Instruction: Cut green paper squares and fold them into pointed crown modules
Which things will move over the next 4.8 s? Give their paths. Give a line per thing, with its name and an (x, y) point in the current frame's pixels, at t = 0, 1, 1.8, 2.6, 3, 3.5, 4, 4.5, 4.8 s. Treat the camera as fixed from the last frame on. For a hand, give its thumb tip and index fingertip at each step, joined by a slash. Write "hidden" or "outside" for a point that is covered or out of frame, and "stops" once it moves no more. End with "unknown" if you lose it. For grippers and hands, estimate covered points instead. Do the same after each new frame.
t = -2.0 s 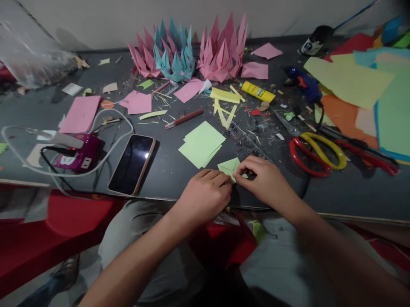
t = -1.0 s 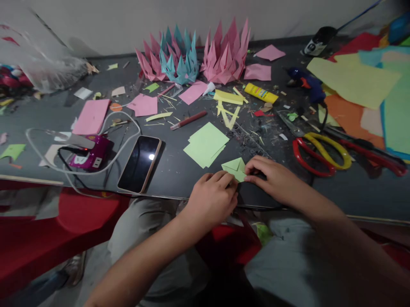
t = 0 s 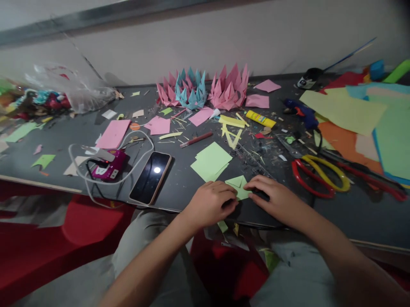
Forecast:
small folded green paper: (238, 187) (241, 189) (241, 190) (241, 187) (241, 185) (241, 191) (244, 198) (248, 202) (242, 199)
left hand: (237, 202)/(236, 203) (232, 187)/(240, 177) (234, 197)/(235, 197) (240, 198)/(235, 195) (238, 191)/(238, 193) (240, 190)/(237, 175) (240, 186)/(240, 180) (240, 190)/(243, 189) (238, 191)/(242, 192)
right hand: (250, 192)/(243, 191) (248, 188)/(243, 177) (254, 195)/(246, 195) (248, 200)/(245, 199) (251, 191)/(249, 189) (248, 190)/(243, 183) (250, 186)/(246, 181) (247, 190)/(244, 187) (247, 190)/(245, 193)

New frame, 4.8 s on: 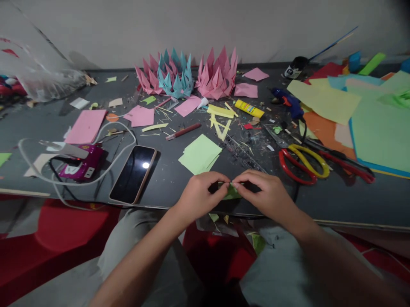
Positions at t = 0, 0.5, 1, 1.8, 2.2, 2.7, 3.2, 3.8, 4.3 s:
small folded green paper: (231, 192) (221, 193) (240, 189) (241, 186) (237, 186) (234, 187) (232, 192) (235, 191) (239, 187)
left hand: (227, 185)/(231, 185) (226, 191)/(230, 192) (219, 182)/(222, 180) (232, 187)/(235, 190) (230, 181)/(232, 181) (225, 181)/(228, 183) (228, 187)/(232, 189) (228, 184)/(231, 182) (232, 185)/(235, 188)
right hand: (236, 183)/(234, 186) (235, 189)/(234, 194) (248, 182)/(247, 188) (254, 177)/(252, 182) (244, 177)/(243, 178) (240, 180)/(237, 177) (235, 186)/(233, 189) (244, 183)/(241, 186) (250, 181)/(248, 183)

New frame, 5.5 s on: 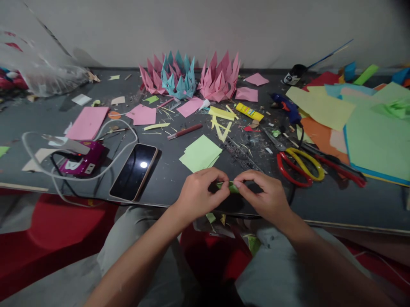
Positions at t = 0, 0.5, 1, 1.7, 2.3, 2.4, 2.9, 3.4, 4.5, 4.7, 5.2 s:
small folded green paper: (231, 187) (234, 190) (235, 186) (231, 178) (227, 190) (227, 193) (234, 199) stops
left hand: (225, 184)/(227, 185) (219, 185)/(223, 187) (233, 187)/(235, 189) (223, 175)/(225, 175) (225, 178)/(227, 176) (224, 179)/(225, 179) (223, 186)/(224, 186) (225, 184)/(227, 184) (225, 185)/(225, 186) (226, 184)/(226, 185) (226, 187)/(225, 189)
right hand: (236, 183)/(234, 185) (245, 184)/(244, 189) (239, 184)/(235, 186) (236, 181)/(236, 164) (235, 183)/(224, 175) (235, 180)/(225, 178) (232, 180)/(227, 184) (240, 182)/(230, 186) (241, 189)/(233, 187) (243, 188)/(233, 188) (244, 189)/(234, 191)

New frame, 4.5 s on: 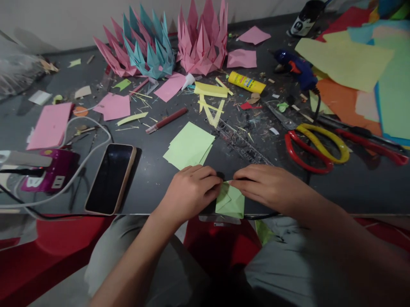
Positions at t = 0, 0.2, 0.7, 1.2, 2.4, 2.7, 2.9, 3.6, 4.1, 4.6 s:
small folded green paper: (230, 200) (230, 201) (230, 201) (231, 200) (233, 200) (229, 201) (227, 199) (213, 167) (218, 176) (217, 176)
left hand: (220, 184)/(221, 185) (221, 182)/(221, 183) (221, 187)/(221, 188) (218, 189)/(217, 190) (222, 193)/(225, 185) (227, 203)/(219, 189) (223, 199)/(220, 190) (208, 184)/(214, 181) (216, 196)/(220, 191) (214, 202)/(220, 195)
right hand: (240, 188)/(230, 184) (242, 188)/(230, 186) (243, 189)/(232, 189) (240, 188)/(231, 187) (245, 185)/(243, 189) (237, 187)/(239, 188) (234, 187)/(232, 189) (230, 184)/(224, 183) (239, 186)/(231, 184) (236, 193)/(228, 190)

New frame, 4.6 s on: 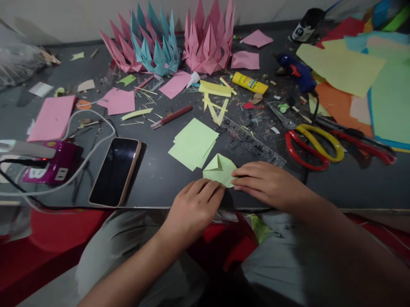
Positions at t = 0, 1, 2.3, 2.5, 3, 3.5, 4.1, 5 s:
small folded green paper: (220, 171) (221, 169) (219, 170) (217, 171) (218, 170) (223, 163) (220, 166) (224, 161)
left hand: (218, 196)/(224, 189) (226, 185)/(227, 185) (226, 200)/(227, 186) (226, 202)/(227, 187) (222, 204)/(226, 189) (222, 194)/(229, 180) (212, 173)/(210, 153) (220, 179)/(226, 174)
right hand: (239, 187)/(231, 185) (232, 174)/(233, 178) (231, 175)/(231, 178) (229, 180)/(232, 178) (232, 177)/(231, 173) (232, 156)/(228, 148) (223, 155)/(216, 155) (235, 177)/(230, 180)

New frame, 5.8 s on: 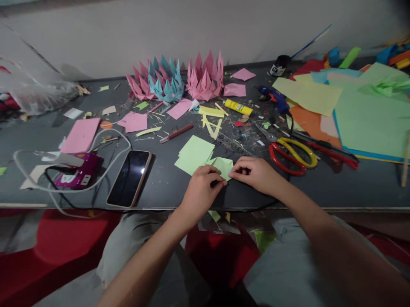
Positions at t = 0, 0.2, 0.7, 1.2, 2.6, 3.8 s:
left hand: (225, 182)/(227, 183) (224, 182)/(226, 183) (224, 182)/(226, 183) (226, 191)/(226, 185) (233, 198)/(230, 180) (215, 180)/(216, 180)

